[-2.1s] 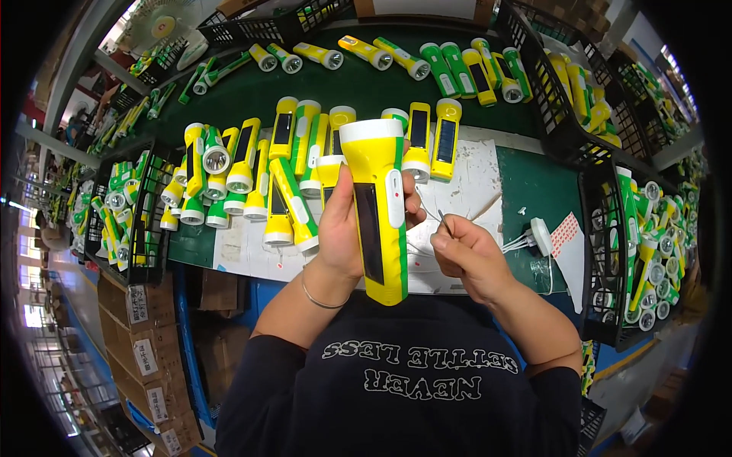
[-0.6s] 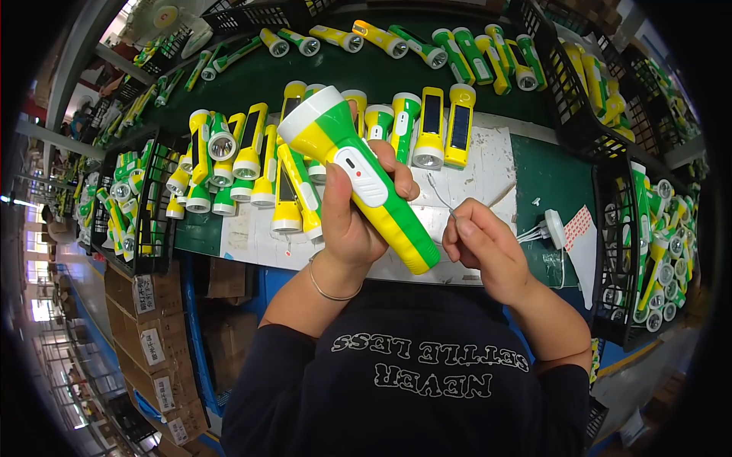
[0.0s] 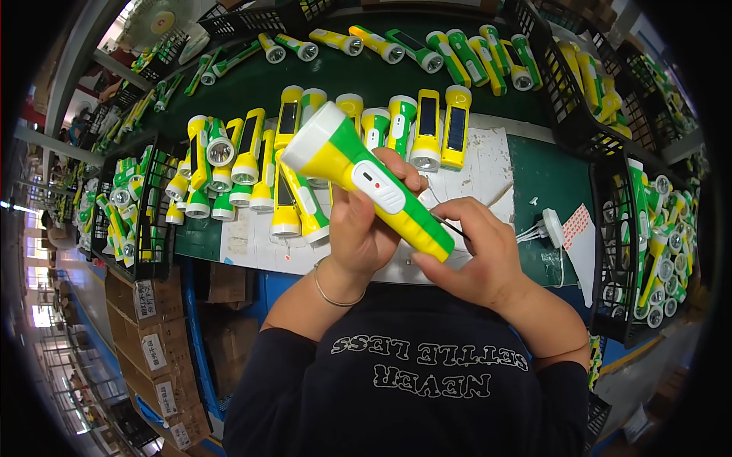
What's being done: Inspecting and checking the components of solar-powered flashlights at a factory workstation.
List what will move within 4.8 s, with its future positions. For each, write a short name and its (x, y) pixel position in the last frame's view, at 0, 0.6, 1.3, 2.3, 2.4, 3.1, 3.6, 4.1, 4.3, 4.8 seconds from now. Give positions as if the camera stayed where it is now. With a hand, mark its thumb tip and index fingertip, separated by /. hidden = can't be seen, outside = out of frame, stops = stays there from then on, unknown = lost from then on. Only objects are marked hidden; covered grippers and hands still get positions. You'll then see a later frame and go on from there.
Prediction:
yellow and green solar flashlight: (368, 183) (367, 209) (379, 184) (400, 251) (418, 260) (408, 232) (401, 226) (426, 233) (444, 238) (144, 130)
thin metal tool: (451, 226) (457, 244) (457, 228) (486, 196) (498, 198) (470, 230) hidden hidden hidden (593, 225)
left hand: (352, 198)/(374, 144) (403, 262)/(380, 181) (419, 229)/(397, 170) (440, 280)/(431, 249) (445, 262)/(437, 189) (341, 182)/(373, 207) (310, 164)/(349, 182) (338, 175)/(380, 181) (372, 236)/(406, 193) (198, 263)/(194, 183)
right hand: (424, 256)/(439, 219) (434, 261)/(449, 223) (430, 259)/(441, 228) (484, 208)/(486, 203) (486, 204)/(490, 201) (465, 267)/(472, 223) (468, 276)/(478, 223) (505, 263)/(512, 200) (522, 249)/(525, 190) (569, 268)/(584, 183)

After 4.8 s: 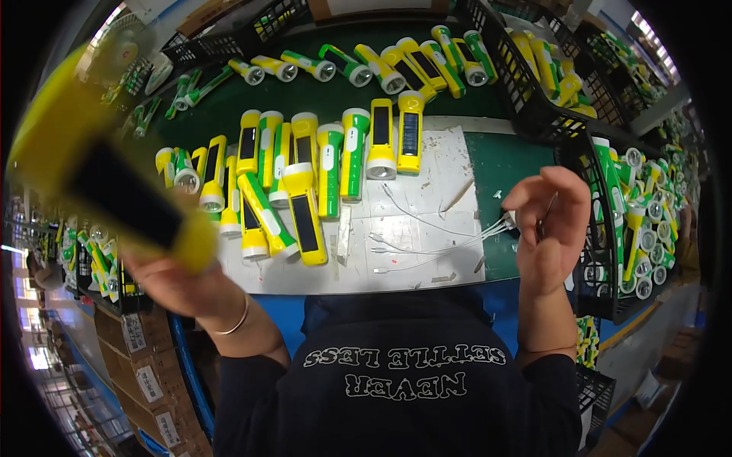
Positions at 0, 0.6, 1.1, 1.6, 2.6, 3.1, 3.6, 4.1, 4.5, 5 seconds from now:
yellow and green solar flashlight: (114, 171) (399, 222) (388, 243) (392, 248) (392, 180) (635, 174) (625, 179) stops
yellow and green solar flashlight: (441, 69) (441, 69) (441, 69) (441, 69) (441, 69) (441, 69) (441, 69) (444, 67) (415, 98) (375, 178)
thin metal tool: (548, 211) (470, 173) (439, 203) (457, 202) hidden hidden (518, 112) hidden hidden hidden
left hand: (170, 286)/(161, 215) (380, 275)/(383, 215) (398, 251)/(387, 188) (390, 233)/(401, 194) (356, 180)/(371, 147) (361, 189)/(375, 161) (378, 189)/(389, 166) (375, 180)/(384, 166) (388, 128)/(388, 118) (363, 154)/(392, 164)
right hand: (526, 259)/(536, 171) (473, 190)/(454, 157) (453, 207)/(459, 205) (452, 214)/(464, 186) (416, 262)/(425, 212) (624, 199)/(637, 211) (512, 117)/(522, 113) (449, 88)/(469, 88) (437, 137)/(445, 131) (400, 161)/(408, 136)

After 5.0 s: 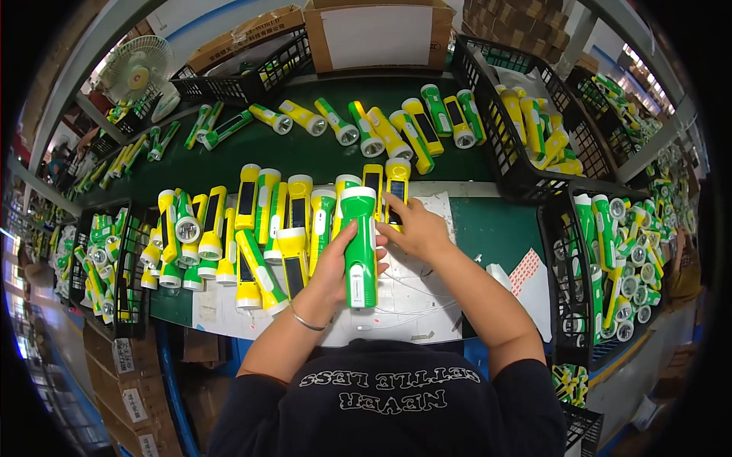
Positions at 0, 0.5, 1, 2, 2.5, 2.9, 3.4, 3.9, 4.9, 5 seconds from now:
yellow and green solar flashlight: (360, 246) (368, 258) (368, 258) (368, 261) (380, 281) (369, 280) (351, 269) (369, 272) (370, 259) (366, 262)
thin metal tool: hidden (435, 250) (407, 267) hidden hidden hidden hidden hidden hidden hidden
white multi-head charging cable: (429, 299) (429, 299) (429, 299) (429, 299) (429, 299) (429, 299) (448, 304) (463, 296) (469, 291) (440, 302)
left hand: (351, 222)/(377, 231) (365, 228)/(381, 239) (365, 227)/(380, 238) (376, 243)/(379, 232) (358, 303)/(360, 273) (359, 317)/(358, 277) (361, 307)/(346, 263) (378, 305)/(365, 263) (371, 285)/(358, 245) (364, 292)/(359, 247)
right hand: (385, 226)/(394, 201) (420, 250)/(425, 243) (407, 273)/(410, 274) (376, 291)/(401, 289) (424, 297)/(421, 244) (405, 294)/(402, 254) (382, 304)/(385, 295) (402, 286)/(402, 284) (402, 286)/(403, 293) (419, 280)/(420, 259)

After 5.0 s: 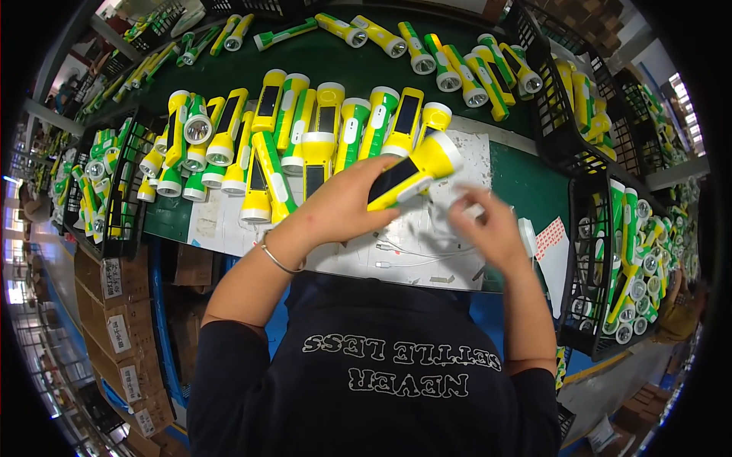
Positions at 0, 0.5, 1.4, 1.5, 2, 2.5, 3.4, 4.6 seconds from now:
yellow and green solar flashlight: (406, 178) (429, 204) (439, 207) (431, 202) (419, 188) (571, 129) (643, 257) hidden
yellow and green solar flashlight: (495, 74) (495, 74) (495, 74) (495, 74) (495, 74) (495, 74) (495, 74) (484, 88)
left hand: (393, 215)/(396, 164) (395, 245)/(413, 189) (431, 233)/(437, 184) (437, 217)/(438, 176) (421, 161)/(432, 176) (382, 136)/(418, 134) (400, 146)/(431, 148) (419, 129)/(448, 133)
right hand: (455, 213)/(457, 192) (474, 196)/(466, 169) (472, 169)/(470, 185) (497, 155)/(472, 171) (413, 253)/(413, 258) (544, 177)/(540, 181) (641, 267)/(652, 280) (494, 161)/(469, 173)

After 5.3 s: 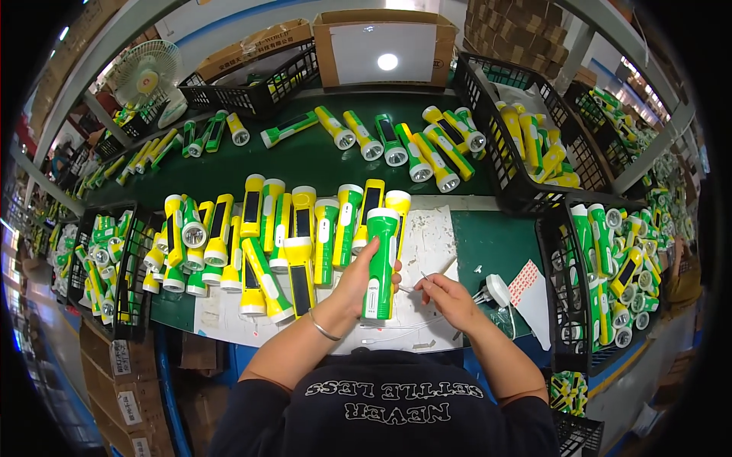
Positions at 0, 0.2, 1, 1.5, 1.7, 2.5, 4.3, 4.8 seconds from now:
yellow and green solar flashlight: (380, 263) (382, 265) (368, 264) (390, 272) (391, 280) (365, 273) (621, 236) hidden
yellow and green solar flashlight: (435, 161) (435, 161) (435, 161) (435, 161) (435, 161) (435, 161) (435, 161) (454, 163)
white multi-head charging cable: (478, 297) (478, 297) (478, 297) (478, 297) (478, 297) (466, 300) (458, 299) (458, 299)
left hand: (375, 240)/(391, 252) (377, 242)/(391, 252) (347, 234)/(374, 238) (393, 291)/(385, 260) (354, 304)/(357, 273) (374, 300)/(358, 264) unknown
right hand: (425, 286)/(416, 292) (422, 287)/(418, 291) (381, 336)/(397, 331) (417, 270)/(421, 246) (431, 298)/(426, 247) (394, 299)/(401, 293) (606, 259)/(618, 269) (473, 188)/(485, 176)

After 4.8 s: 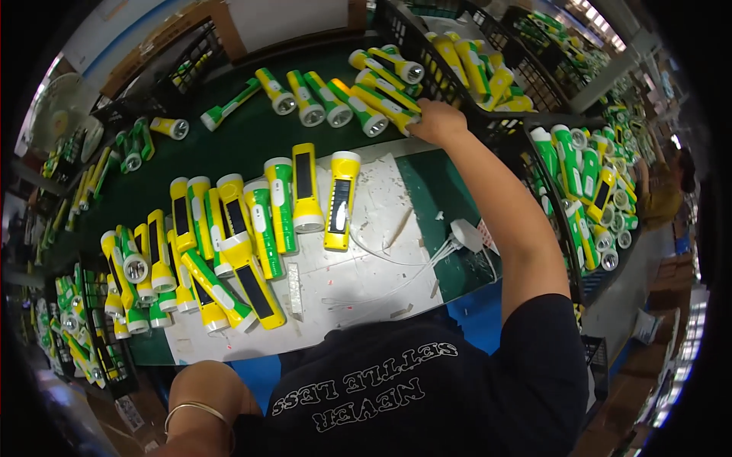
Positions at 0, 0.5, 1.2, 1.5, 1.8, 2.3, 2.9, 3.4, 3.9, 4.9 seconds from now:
yellow and green solar flashlight: (385, 107) (416, 154) (334, 255) (334, 244) (331, 249) (322, 245) (339, 259) (335, 268) (327, 242) (302, 228)
thin metal tool: hidden hidden (370, 245) hidden hidden hidden hidden hidden hidden (375, 272)
white multi-head charging cable: (406, 263) (406, 263) (406, 263) (406, 263) (406, 263) (406, 263) (406, 263) (406, 263) (430, 267) (435, 270)
right hand: (414, 129)/(425, 114) (435, 138)/(439, 110) (372, 259)/(374, 253) (362, 279)/(365, 276) (356, 312)/(360, 305) (339, 276)/(366, 273) (368, 280)/(350, 228) (367, 275)/(350, 224) (360, 255)/(361, 255) (361, 283)/(365, 268)

